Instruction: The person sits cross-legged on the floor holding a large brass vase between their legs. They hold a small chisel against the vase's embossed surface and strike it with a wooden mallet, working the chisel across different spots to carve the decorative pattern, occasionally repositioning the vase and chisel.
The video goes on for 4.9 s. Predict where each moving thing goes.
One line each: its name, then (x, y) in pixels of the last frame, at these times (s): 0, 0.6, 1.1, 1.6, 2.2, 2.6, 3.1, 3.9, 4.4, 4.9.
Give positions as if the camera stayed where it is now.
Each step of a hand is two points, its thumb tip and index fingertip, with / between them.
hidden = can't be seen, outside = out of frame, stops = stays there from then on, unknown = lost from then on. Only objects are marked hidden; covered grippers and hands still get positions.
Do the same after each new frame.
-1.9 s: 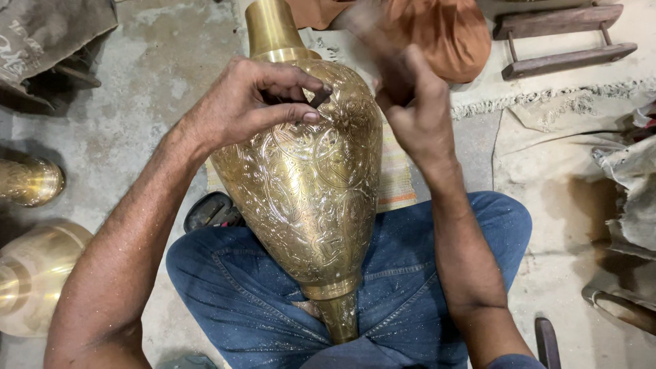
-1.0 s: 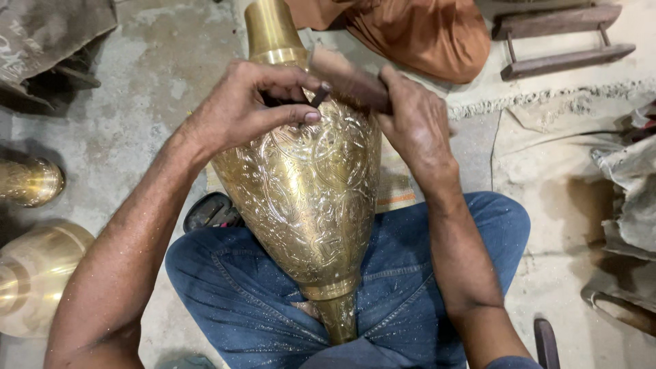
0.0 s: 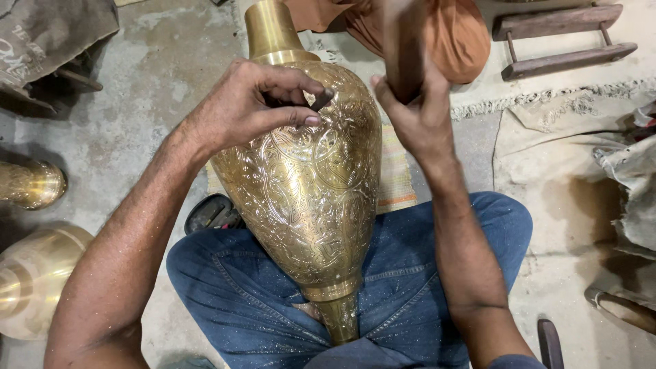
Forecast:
wooden block mallet: (404, 53) (371, 83) (392, 59) (377, 72) (380, 87) (402, 57) (384, 62) (388, 62) (381, 69) (374, 86)
right hand: (377, 87)/(382, 71) (375, 85)/(386, 73) (382, 92)/(391, 73) (381, 81)/(389, 61) (385, 86)/(390, 64) (383, 83)/(392, 60) (379, 85)/(390, 75) (384, 98)/(389, 80) (382, 89)/(391, 72) (387, 94)/(393, 74)

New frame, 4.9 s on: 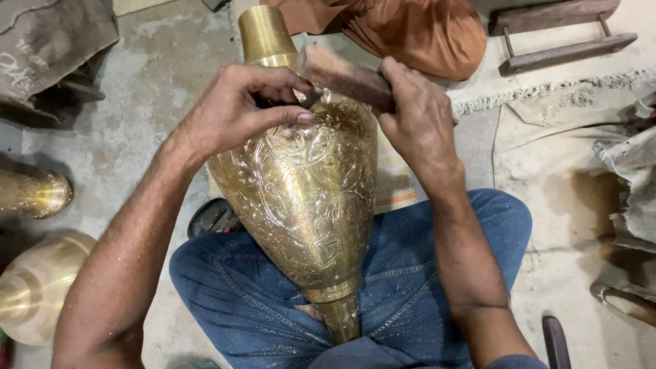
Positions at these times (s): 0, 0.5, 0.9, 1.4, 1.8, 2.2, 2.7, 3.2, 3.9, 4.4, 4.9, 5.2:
wooden block mallet: (366, 87) (415, 56) (363, 91) (366, 85) (364, 87) (368, 86) (365, 87) (398, 58) (365, 88) (367, 82) (375, 65) (367, 92)
left hand: (309, 120)/(316, 90) (313, 124)/(320, 94) (312, 122)/(315, 101) (311, 121)/(315, 94) (313, 119)/(310, 101) (311, 117)/(318, 91) (305, 118)/(307, 95) (311, 122)/(319, 94) (306, 118)/(304, 102) (307, 119)/(313, 93) (299, 124)/(303, 103) (301, 124)/(305, 101)
right hand: (378, 95)/(383, 74) (374, 74)/(388, 54) (371, 89)/(377, 62) (373, 83)/(383, 74) (383, 97)/(387, 70) (383, 91)/(388, 80) (380, 99)/(385, 79) (381, 80)/(394, 67) (386, 96)/(387, 76) (377, 93)/(385, 77) (389, 102)/(393, 72) (389, 98)/(397, 69)

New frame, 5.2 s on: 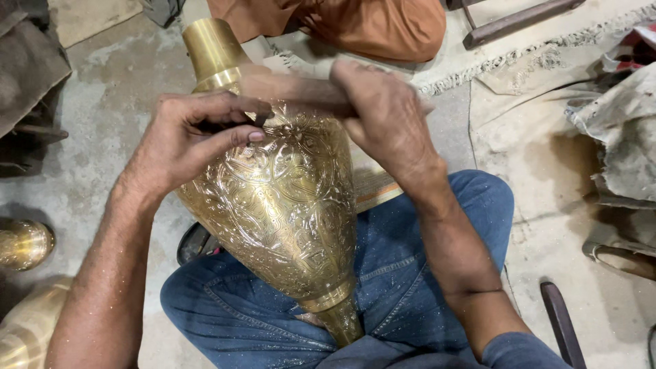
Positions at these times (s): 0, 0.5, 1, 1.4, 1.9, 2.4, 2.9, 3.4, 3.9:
large engraved brass vase: (276, 186) (276, 186) (268, 181) (265, 180) (245, 204) (261, 191) (257, 190) (259, 196) (259, 196)
small metal chisel: (259, 118) (62, 159) (165, 184) (167, 199) (169, 224) (160, 207) (145, 209) (263, 149) (248, 161)
wooden block mallet: (320, 94) (353, 38) (325, 87) (320, 83) (320, 103) (335, 95) (321, 70) (285, 93) (268, 102)
left hand: (256, 139)/(257, 114) (106, 156)/(93, 149) (171, 172)/(172, 164) (178, 165)/(185, 152) (177, 215)/(159, 212) (153, 191)/(158, 187) (153, 202)/(144, 198) (273, 165)/(257, 139) (262, 168)/(239, 154)
right hand: (344, 96)/(344, 66) (333, 70)/(346, 47) (306, 70)/(317, 99) (288, 68)/(314, 88) (337, 107)/(335, 80) (301, 82)/(319, 99) (301, 89)/(319, 81) (307, 109)/(284, 66) (310, 102)/(282, 68)

